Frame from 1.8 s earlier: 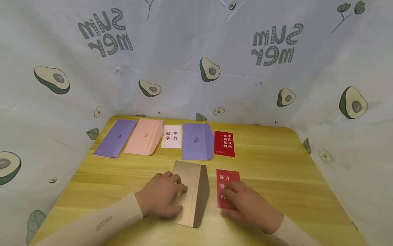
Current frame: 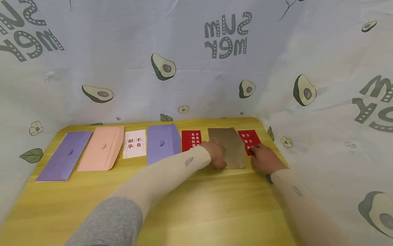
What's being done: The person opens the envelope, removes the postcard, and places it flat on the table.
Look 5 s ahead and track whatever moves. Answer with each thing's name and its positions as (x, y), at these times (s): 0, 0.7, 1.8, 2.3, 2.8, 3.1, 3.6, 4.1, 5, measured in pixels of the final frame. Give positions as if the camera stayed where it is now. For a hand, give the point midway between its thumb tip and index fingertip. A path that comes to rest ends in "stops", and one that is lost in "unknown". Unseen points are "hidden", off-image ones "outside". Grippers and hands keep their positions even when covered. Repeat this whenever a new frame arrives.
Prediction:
purple envelope: (65, 155) (65, 155) (65, 155) (66, 152) (68, 151) (68, 152) (65, 150) (51, 150) (131, 201)
left hand: (232, 158) (231, 151) (121, 145) (72, 152) (77, 153) (76, 154) (69, 149) (54, 147) (143, 196)
right hand: (260, 153) (258, 150) (205, 182) (194, 190) (194, 190) (194, 189) (194, 190) (194, 190) (163, 202)

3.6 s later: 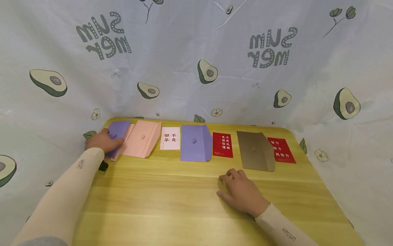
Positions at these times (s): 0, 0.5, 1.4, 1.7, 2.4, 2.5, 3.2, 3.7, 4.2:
purple envelope: (114, 138) (105, 136) (169, 188) (174, 194) stops
left hand: (120, 136) (111, 134) (182, 185) (187, 191) (187, 193) (185, 194) (183, 195) stops
right hand: (227, 187) (227, 188) (201, 192) (196, 198) (197, 200) (197, 199) (194, 196) (182, 193) (185, 191)

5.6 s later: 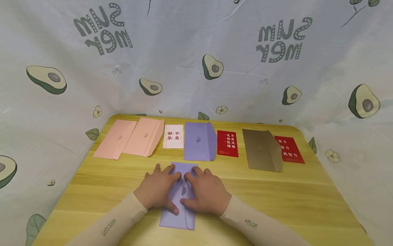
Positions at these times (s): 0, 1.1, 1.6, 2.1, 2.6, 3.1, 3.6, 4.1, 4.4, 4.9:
left hand: (185, 197) (186, 197) (189, 195) (203, 185) stops
right hand: (191, 190) (208, 189) (212, 193) (212, 193) (212, 193) (211, 191) (207, 190) stops

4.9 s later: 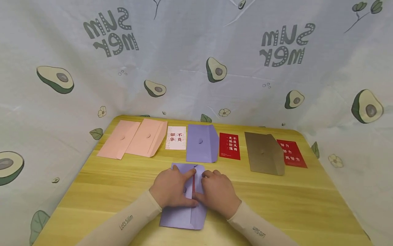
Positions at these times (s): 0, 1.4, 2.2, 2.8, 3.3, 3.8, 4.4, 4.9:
purple envelope: (182, 195) (182, 196) (180, 197) (151, 199) (116, 198) (114, 197) stops
red postcard reading 幸运100%: (193, 185) (197, 190) (198, 191) (189, 196) (175, 195) (165, 195) stops
left hand: (203, 188) (203, 188) (201, 189) (172, 191) (139, 188) (135, 190) (134, 186) (136, 152)
right hand: (206, 191) (210, 189) (210, 192) (204, 192) (189, 190) (179, 198) (186, 193) (192, 197)

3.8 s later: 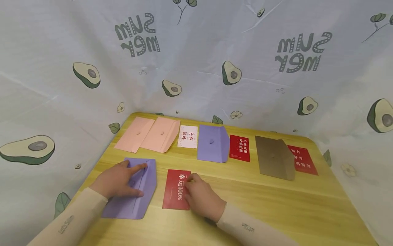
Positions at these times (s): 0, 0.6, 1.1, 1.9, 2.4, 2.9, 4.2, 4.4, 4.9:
pink envelope: (134, 134) (134, 134) (137, 134) (135, 136) (130, 136) (129, 137) (157, 136) (182, 158) (204, 178)
left hand: (150, 182) (149, 179) (152, 148) (147, 131) (142, 135) (139, 135) (170, 131) (194, 154) (218, 178)
right hand: (191, 193) (198, 189) (203, 192) (205, 196) (205, 196) (205, 198) (213, 175) (222, 165) (234, 166)

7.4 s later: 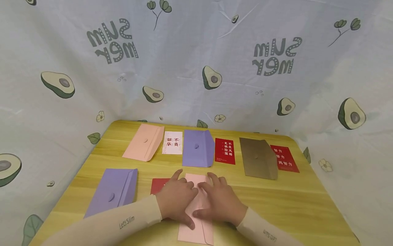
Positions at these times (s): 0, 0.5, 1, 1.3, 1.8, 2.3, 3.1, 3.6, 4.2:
left hand: (200, 213) (200, 213) (200, 214) (200, 214) (199, 214) (199, 215) (210, 209) (223, 206) (217, 207)
right hand: (203, 200) (205, 203) (207, 202) (210, 201) (221, 200) (226, 204) stops

